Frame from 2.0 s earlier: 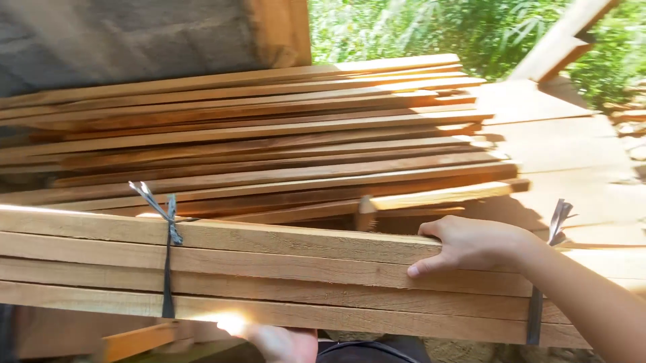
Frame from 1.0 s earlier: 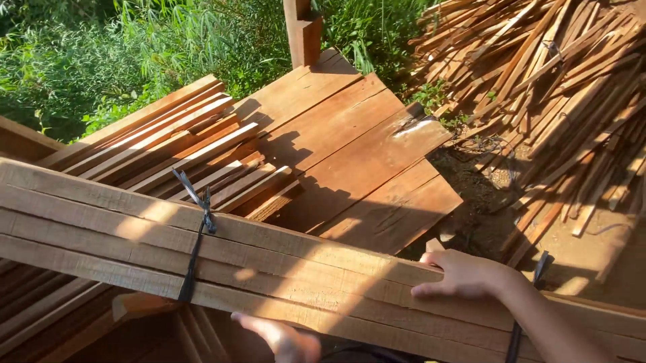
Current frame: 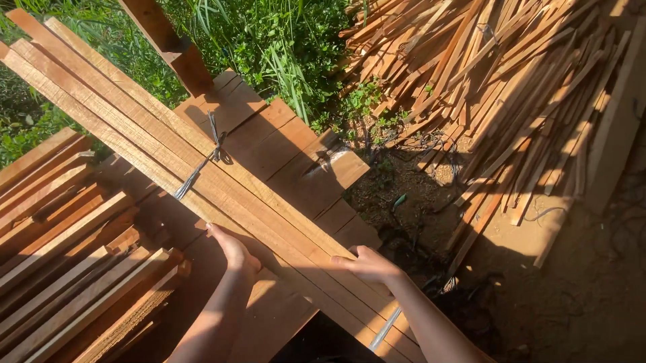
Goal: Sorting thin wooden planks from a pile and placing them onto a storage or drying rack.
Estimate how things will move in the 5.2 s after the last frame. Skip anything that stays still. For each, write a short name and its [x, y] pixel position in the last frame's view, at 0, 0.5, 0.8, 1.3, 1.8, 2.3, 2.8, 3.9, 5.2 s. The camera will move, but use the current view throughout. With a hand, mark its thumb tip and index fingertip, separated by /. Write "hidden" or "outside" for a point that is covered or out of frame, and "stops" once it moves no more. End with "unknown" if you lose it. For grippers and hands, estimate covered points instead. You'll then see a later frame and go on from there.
tied bundle of wooden planks: [298, 254] [288, 234] [290, 232] [295, 219] [299, 214] [297, 206] [295, 211] [222, 151] [222, 151]
left hand: [207, 214]/[223, 242] [212, 188]/[230, 217] [219, 180]/[233, 206] [256, 177]/[248, 196] [296, 221]/[290, 222] [292, 218]/[289, 223] [291, 246]/[269, 229] outside outside
right hand: [333, 264]/[347, 267] [318, 243]/[339, 250] [320, 236]/[339, 246] [336, 236]/[352, 230] [337, 230]/[351, 225] [338, 225]/[352, 220] [329, 242]/[337, 221] outside/[70, 354] outside

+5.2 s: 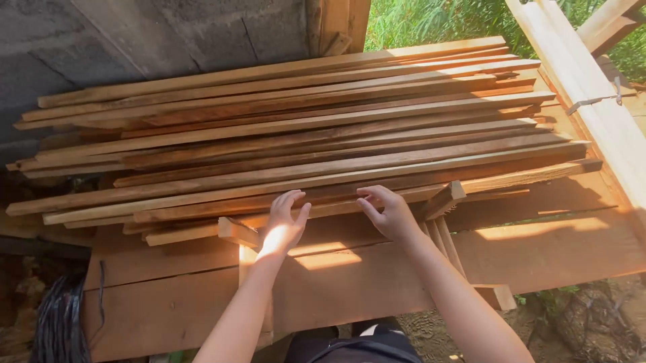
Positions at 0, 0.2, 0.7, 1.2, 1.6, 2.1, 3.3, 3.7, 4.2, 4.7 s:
light tan rough-edged plank: [353, 206] [353, 206] [354, 210] [348, 206] [337, 188] [339, 246] [343, 300] stops
left hand: [309, 205]/[305, 194] [307, 204]/[302, 193] [304, 218]/[295, 203] [295, 214]/[286, 215] [299, 208]/[291, 183] [325, 261]/[320, 246] [319, 313]/[310, 299] [327, 310]/[314, 301] [337, 314]/[323, 300] [332, 303]/[329, 304]
right hand: [361, 200]/[357, 190] [348, 202]/[345, 195] [362, 209]/[366, 191] [369, 206]/[367, 190] [359, 194]/[355, 174] [367, 255]/[369, 237] [371, 309]/[376, 294] [370, 310]/[379, 297] [371, 311]/[375, 285] [368, 305]/[376, 296]

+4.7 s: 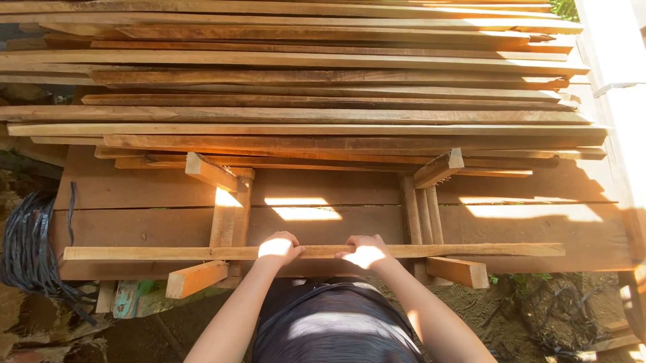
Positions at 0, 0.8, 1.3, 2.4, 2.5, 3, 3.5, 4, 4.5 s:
long pale cream plank: [308, 129] [308, 129] [310, 125] [306, 97] [308, 88] [315, 102] stops
reddish-brown square-ended plank: [343, 143] [343, 143] [343, 143] [343, 143] [343, 143] [340, 142] [324, 97] [338, 175] [320, 223]
left hand: [302, 251]/[299, 252] [301, 242]/[296, 244] [262, 150]/[256, 117] [276, 110]/[246, 71] [278, 104]/[247, 58] [266, 149]/[268, 133] [275, 106]/[269, 76] [313, 187]/[296, 174] [304, 232]/[296, 221]
right hand: [337, 256]/[348, 250] [336, 247]/[345, 243] [357, 147]/[362, 114] [358, 114]/[370, 76] [356, 107]/[369, 75] [360, 149]/[361, 131] [359, 113]/[363, 86] [365, 184]/[379, 174] [341, 229]/[346, 217]

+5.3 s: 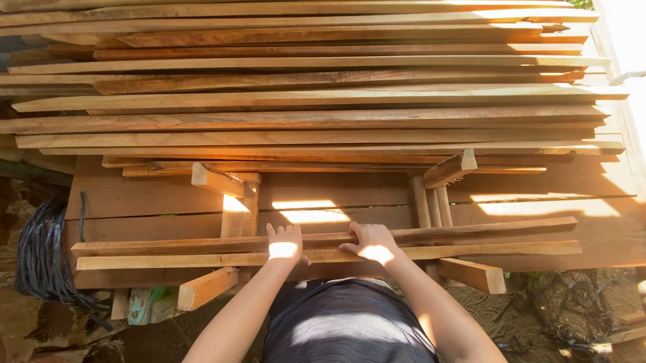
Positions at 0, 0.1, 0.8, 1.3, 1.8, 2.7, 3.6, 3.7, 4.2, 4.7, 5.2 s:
left hand: [302, 253]/[296, 236] [302, 253]/[296, 239] [306, 273]/[288, 244] [305, 271]/[289, 241] [308, 274]/[290, 242] [308, 271]/[288, 247] [309, 271]/[296, 232] [308, 270]/[295, 233] [308, 273]/[294, 244] stops
right hand: [344, 250]/[356, 239] [346, 249]/[352, 235] [337, 254]/[346, 238] [338, 249]/[347, 237] [337, 249]/[349, 238] [333, 244]/[352, 248] [343, 239]/[353, 228] [346, 240]/[353, 230] [338, 264]/[347, 242] [338, 265]/[349, 246] [336, 259]/[349, 247]

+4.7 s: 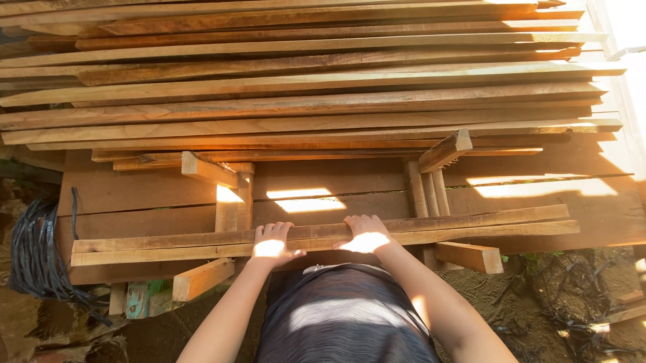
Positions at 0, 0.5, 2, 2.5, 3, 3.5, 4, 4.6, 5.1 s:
light tan rough-edged plank: [323, 244] [325, 244] [321, 196] [322, 185] stops
reddish-brown square-ended plank: [321, 231] [322, 231] [320, 188] [319, 173] stops
dark brown plank with tapered ends: [327, 61] [327, 61] [327, 61] [327, 61] [320, 64] [318, 78] [320, 103] [330, 217] [329, 231]
left hand: [304, 252]/[291, 225] [305, 253]/[291, 226] [293, 212]/[294, 182] [305, 175]/[297, 164] [286, 71]/[277, 56] [292, 83]/[280, 71] [288, 116]/[285, 96] [300, 228]/[297, 212] [294, 238]/[291, 229]
right hand: [334, 244]/[345, 226] [332, 238]/[345, 227] [347, 209]/[343, 182] [336, 148]/[339, 134] [349, 55]/[355, 41] [343, 82]/[358, 62] [356, 109]/[362, 83] [358, 223]/[357, 207] [352, 234]/[361, 225]

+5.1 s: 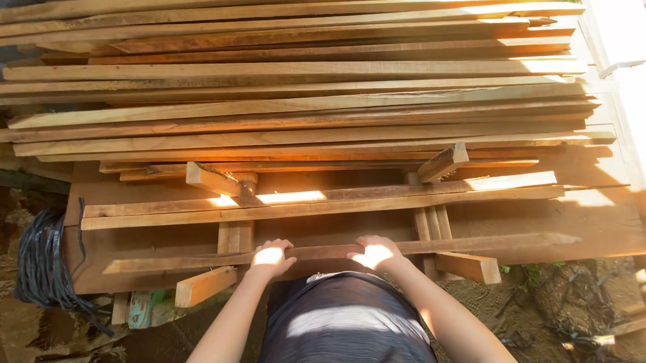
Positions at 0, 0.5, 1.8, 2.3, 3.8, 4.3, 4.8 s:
orange-brown plank with pointed tip: [321, 33] [321, 33] [321, 33] [321, 33] [320, 55] [334, 127] [335, 231]
left hand: [294, 260]/[291, 250] [301, 267]/[295, 254] [304, 259]/[298, 253] [304, 254]/[299, 254] [278, 67]/[269, 53] [281, 144]/[278, 133] [291, 242]/[287, 229]
right hand: [351, 255]/[359, 247] [346, 264]/[356, 247] [341, 263]/[358, 253] [339, 261]/[357, 253] [373, 70]/[379, 54] [398, 151]/[410, 145] [380, 239]/[377, 223]

